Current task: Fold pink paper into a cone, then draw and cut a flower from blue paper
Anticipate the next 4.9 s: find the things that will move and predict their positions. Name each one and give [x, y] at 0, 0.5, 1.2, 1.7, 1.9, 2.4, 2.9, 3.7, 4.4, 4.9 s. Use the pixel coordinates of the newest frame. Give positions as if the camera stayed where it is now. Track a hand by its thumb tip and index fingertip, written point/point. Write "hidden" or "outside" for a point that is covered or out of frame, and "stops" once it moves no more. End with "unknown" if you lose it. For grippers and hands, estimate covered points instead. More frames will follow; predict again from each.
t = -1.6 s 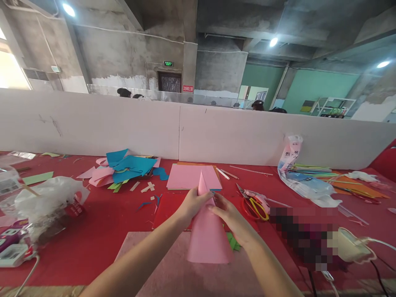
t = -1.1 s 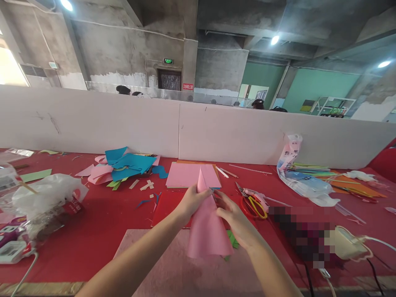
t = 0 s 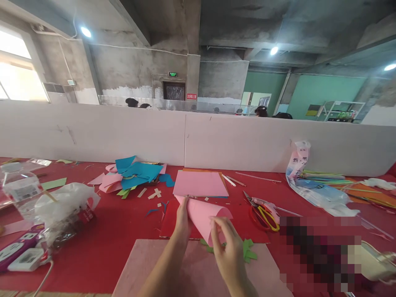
pink paper cone: [204, 216] [200, 215] [195, 211] [195, 210] [194, 211] [208, 217] [210, 214] stops
left hand: [190, 196]/[193, 198] [189, 196]/[191, 196] [182, 196]/[184, 194] [179, 195]/[183, 195] [179, 195]/[183, 194] [195, 198]/[198, 197] [199, 200]/[202, 195] [204, 204]/[203, 195] [198, 200]/[199, 195] [199, 199]/[200, 196]
right hand: [214, 226]/[208, 220] [197, 224]/[192, 209] [200, 222]/[194, 209] [214, 208]/[212, 209] [215, 210]/[213, 212] [210, 215]/[209, 212] [213, 213]/[214, 207] [215, 214]/[214, 209] [213, 214]/[213, 207] [215, 211]/[211, 206]

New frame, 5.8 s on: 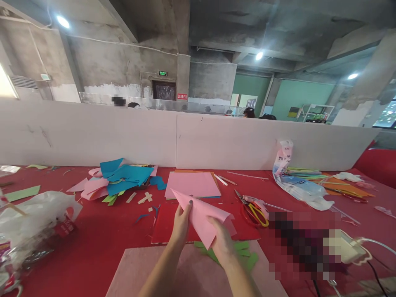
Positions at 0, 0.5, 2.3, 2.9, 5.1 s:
pink paper cone: [204, 216] [204, 214] [205, 211] [206, 196] [200, 200]
left hand: [191, 202]/[192, 197] [193, 204]/[193, 199] [172, 196]/[179, 191] [176, 197]/[185, 194] unknown
right hand: [206, 215]/[206, 214] [207, 215]/[206, 210] [214, 216]/[215, 216] [212, 195]/[212, 201] [212, 196]/[211, 194]

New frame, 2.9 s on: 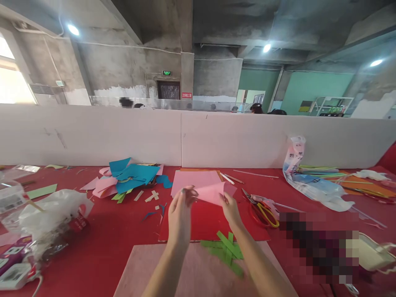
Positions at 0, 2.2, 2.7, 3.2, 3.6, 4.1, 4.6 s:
pink paper cone: [212, 194] [206, 198] [207, 206] [208, 204] [203, 208] [199, 219] [207, 240]
right hand: [218, 193]/[218, 199] [218, 194]/[217, 192] [219, 200]/[217, 196] [220, 207]/[213, 194] [217, 210]/[209, 197] [212, 196]/[206, 198] [211, 212]/[206, 215]

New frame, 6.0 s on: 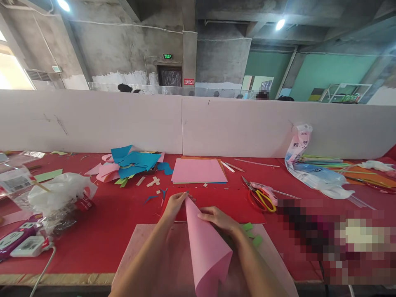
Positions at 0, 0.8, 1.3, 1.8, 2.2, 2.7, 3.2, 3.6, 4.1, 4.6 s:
pink paper cone: [205, 246] [204, 259] [201, 263] stops
left hand: [189, 190]/[192, 196] [205, 207]/[205, 207] [205, 204]/[211, 207] [208, 212]/[210, 208] [203, 202]/[211, 210] [207, 206]/[212, 212] [207, 209]/[210, 213] [208, 213]/[211, 218] [209, 215]/[212, 219] [204, 203]/[214, 215]
right hand: [200, 215]/[193, 216] [207, 198]/[204, 203] [207, 199]/[205, 205] [207, 197]/[205, 205] [206, 199]/[206, 204] [206, 200]/[207, 206] [204, 201]/[205, 208] [203, 202]/[206, 207] [204, 201]/[207, 209] [206, 200]/[207, 205]

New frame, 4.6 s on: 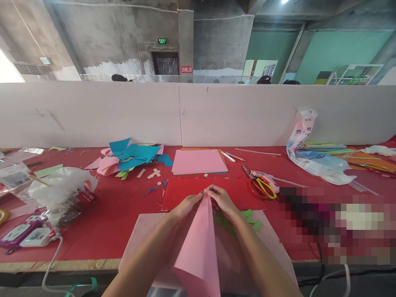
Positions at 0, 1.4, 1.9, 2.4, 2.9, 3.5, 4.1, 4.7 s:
pink paper cone: [200, 247] [198, 246] [196, 248] [195, 248] [206, 234] [209, 227] [208, 228] [209, 233]
left hand: [204, 192]/[215, 204] [210, 203]/[215, 206] [210, 206]/[218, 208] [210, 206]/[219, 211] [201, 189]/[206, 194] [200, 187]/[205, 188] [201, 189]/[200, 195] [205, 195]/[199, 199]
right hand: [206, 190]/[208, 195] [209, 187]/[212, 197] [210, 187]/[213, 200] [210, 193]/[213, 202] [213, 184]/[211, 194] [205, 191]/[204, 199] [205, 192]/[206, 198] [205, 191]/[209, 198]

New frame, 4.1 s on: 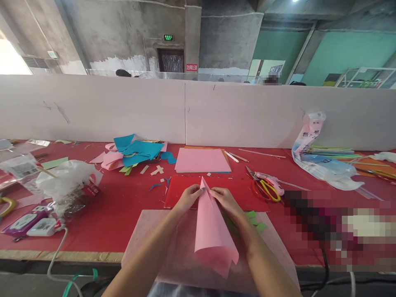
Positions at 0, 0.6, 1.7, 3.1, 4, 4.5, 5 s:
pink paper cone: [212, 228] [212, 233] [219, 237] [211, 222] [210, 220] [207, 217] [207, 212]

